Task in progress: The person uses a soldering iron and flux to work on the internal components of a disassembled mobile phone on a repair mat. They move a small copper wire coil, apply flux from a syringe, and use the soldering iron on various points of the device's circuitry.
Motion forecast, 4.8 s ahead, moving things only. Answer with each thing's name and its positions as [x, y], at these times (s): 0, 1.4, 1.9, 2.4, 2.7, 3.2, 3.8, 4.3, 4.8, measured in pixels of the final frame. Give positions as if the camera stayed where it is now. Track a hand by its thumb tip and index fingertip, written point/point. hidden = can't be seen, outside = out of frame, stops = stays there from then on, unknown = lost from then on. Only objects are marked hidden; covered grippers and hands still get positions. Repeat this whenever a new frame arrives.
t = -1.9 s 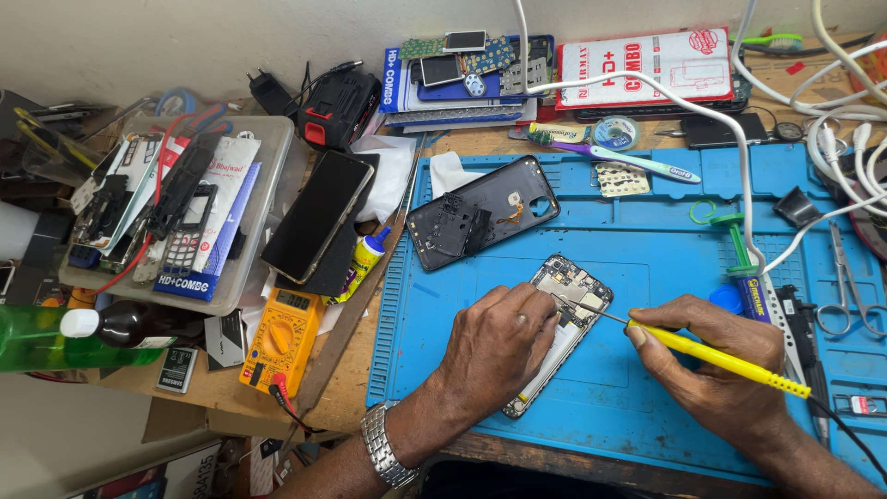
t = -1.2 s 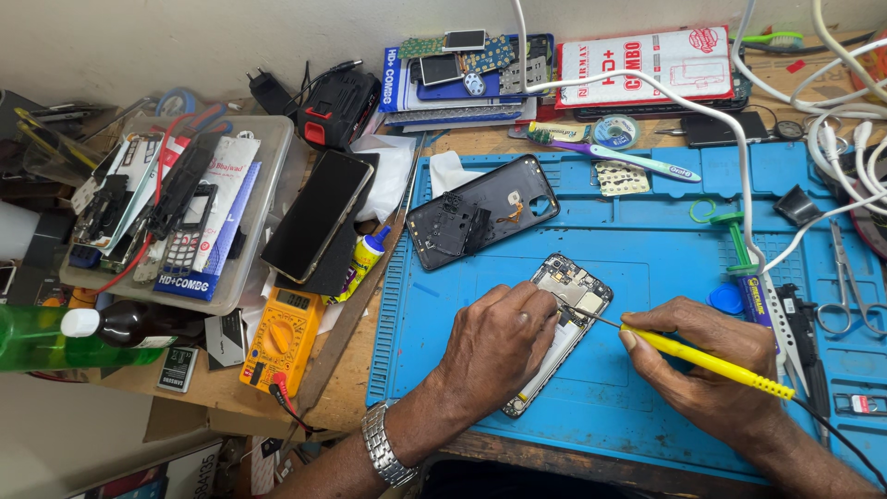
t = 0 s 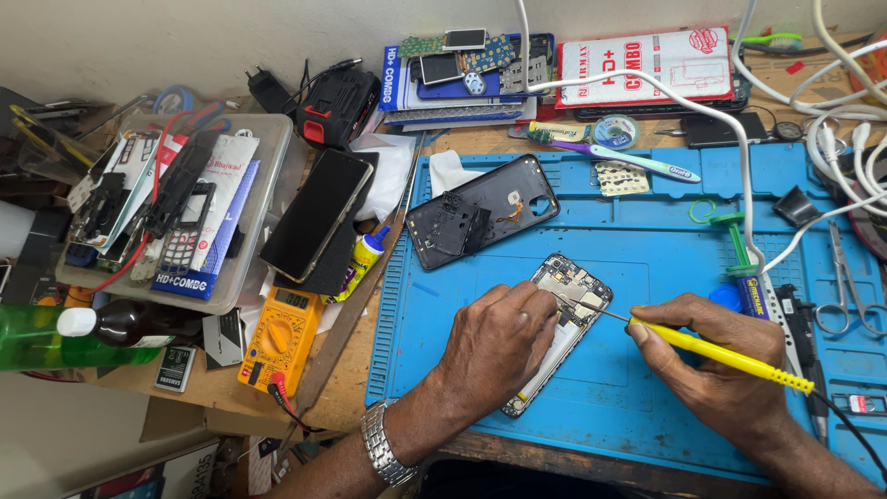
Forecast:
yellow soldering iron: [703, 348] [708, 356] [723, 333] [706, 347] [684, 363] [675, 362] [677, 361] [691, 353] [678, 359]
right hand: [637, 329]/[639, 313] [663, 344]/[659, 308] [669, 318]/[670, 277] [647, 328]/[649, 308] [623, 343]/[628, 324] [619, 345]/[620, 326] [621, 343]/[623, 324] [631, 337]/[634, 318] [620, 343]/[622, 324]

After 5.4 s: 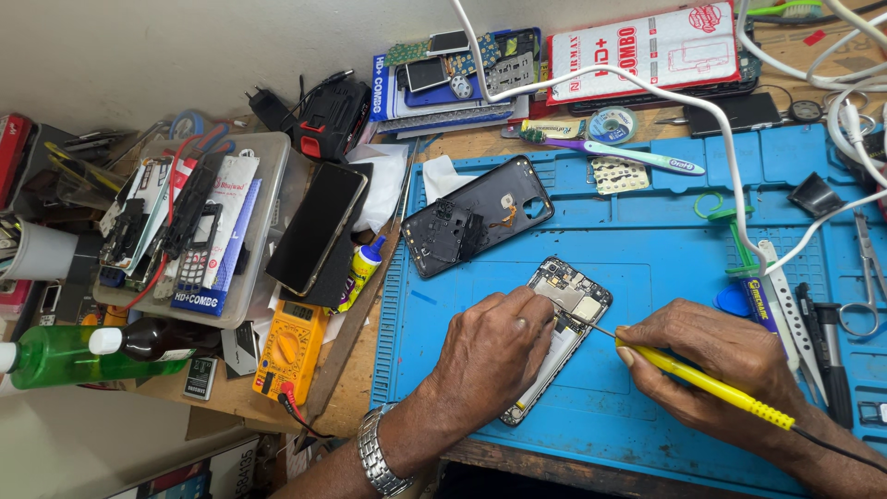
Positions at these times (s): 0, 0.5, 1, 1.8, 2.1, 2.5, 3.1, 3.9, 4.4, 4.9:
yellow soldering iron: [685, 373] [683, 372] [683, 371] [694, 368] [691, 369] [690, 370] [726, 356] outside outside [859, 309]
left hand: [550, 331]/[543, 321] [547, 332]/[542, 320] [547, 336]/[544, 319] [547, 335]/[542, 323] [549, 336]/[544, 322] [549, 333]/[544, 320] [510, 371]/[502, 365] [477, 399]/[472, 385] [488, 384]/[486, 374] [493, 396]/[486, 390]
right hand: [625, 356]/[624, 335] [626, 355]/[625, 337] [625, 355]/[624, 336] [632, 350]/[631, 329] [631, 354]/[629, 332] [630, 352]/[630, 331] [660, 329]/[656, 306] outside outside [826, 332]/[845, 260]

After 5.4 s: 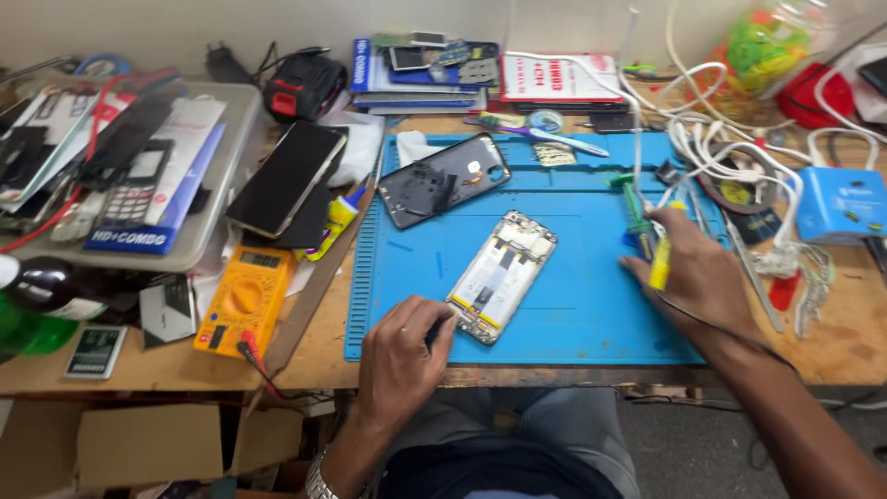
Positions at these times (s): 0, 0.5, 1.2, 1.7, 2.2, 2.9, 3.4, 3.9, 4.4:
yellow soldering iron: [664, 243] [758, 274] [693, 293] [649, 306] [639, 301] [630, 296] [630, 294] hidden hidden
flux syringe with green plunger: [642, 236] [680, 293] [633, 298] [590, 281] [582, 282] [577, 279] [582, 278] [669, 272] [716, 257]
right hand: [632, 262]/[659, 217] [686, 298]/[705, 223] [639, 298]/[652, 284] [574, 290]/[654, 264] [560, 293]/[635, 271] [554, 293]/[622, 266] [556, 289]/[621, 266] [640, 284]/[663, 267] unknown

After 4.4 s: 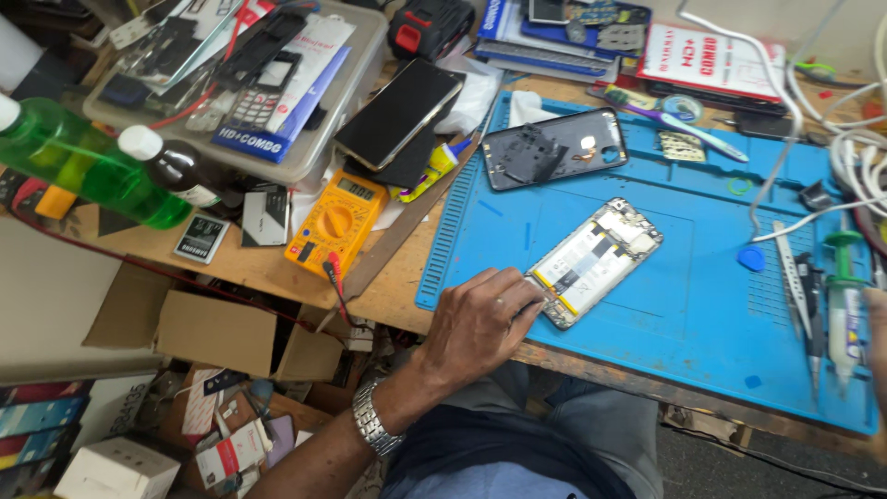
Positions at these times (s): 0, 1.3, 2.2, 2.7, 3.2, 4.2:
yellow soldering iron: hidden [606, 337] outside outside outside outside
left hand: [537, 306]/[534, 298] [533, 327]/[546, 310] [521, 323]/[550, 299] [481, 310]/[505, 294] [468, 305]/[488, 291] [523, 322]/[546, 304]

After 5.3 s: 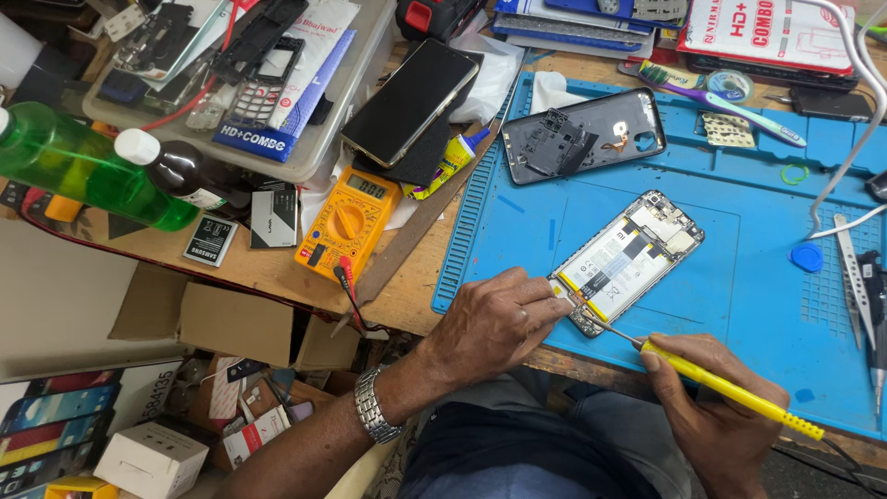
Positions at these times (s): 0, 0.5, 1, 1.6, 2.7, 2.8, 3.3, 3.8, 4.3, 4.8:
yellow soldering iron: [704, 377] [703, 378] [704, 377] [705, 376] [705, 377] [705, 377] [716, 376] [684, 353] [628, 341] [656, 339]
right hand: [653, 352]/[660, 334] [651, 355]/[659, 336] [652, 353]/[659, 335] [653, 353]/[659, 334] [653, 353]/[659, 334] [653, 353]/[657, 333] [662, 349]/[666, 334] [648, 341]/[648, 308] [606, 342]/[597, 307] [626, 335]/[626, 294]

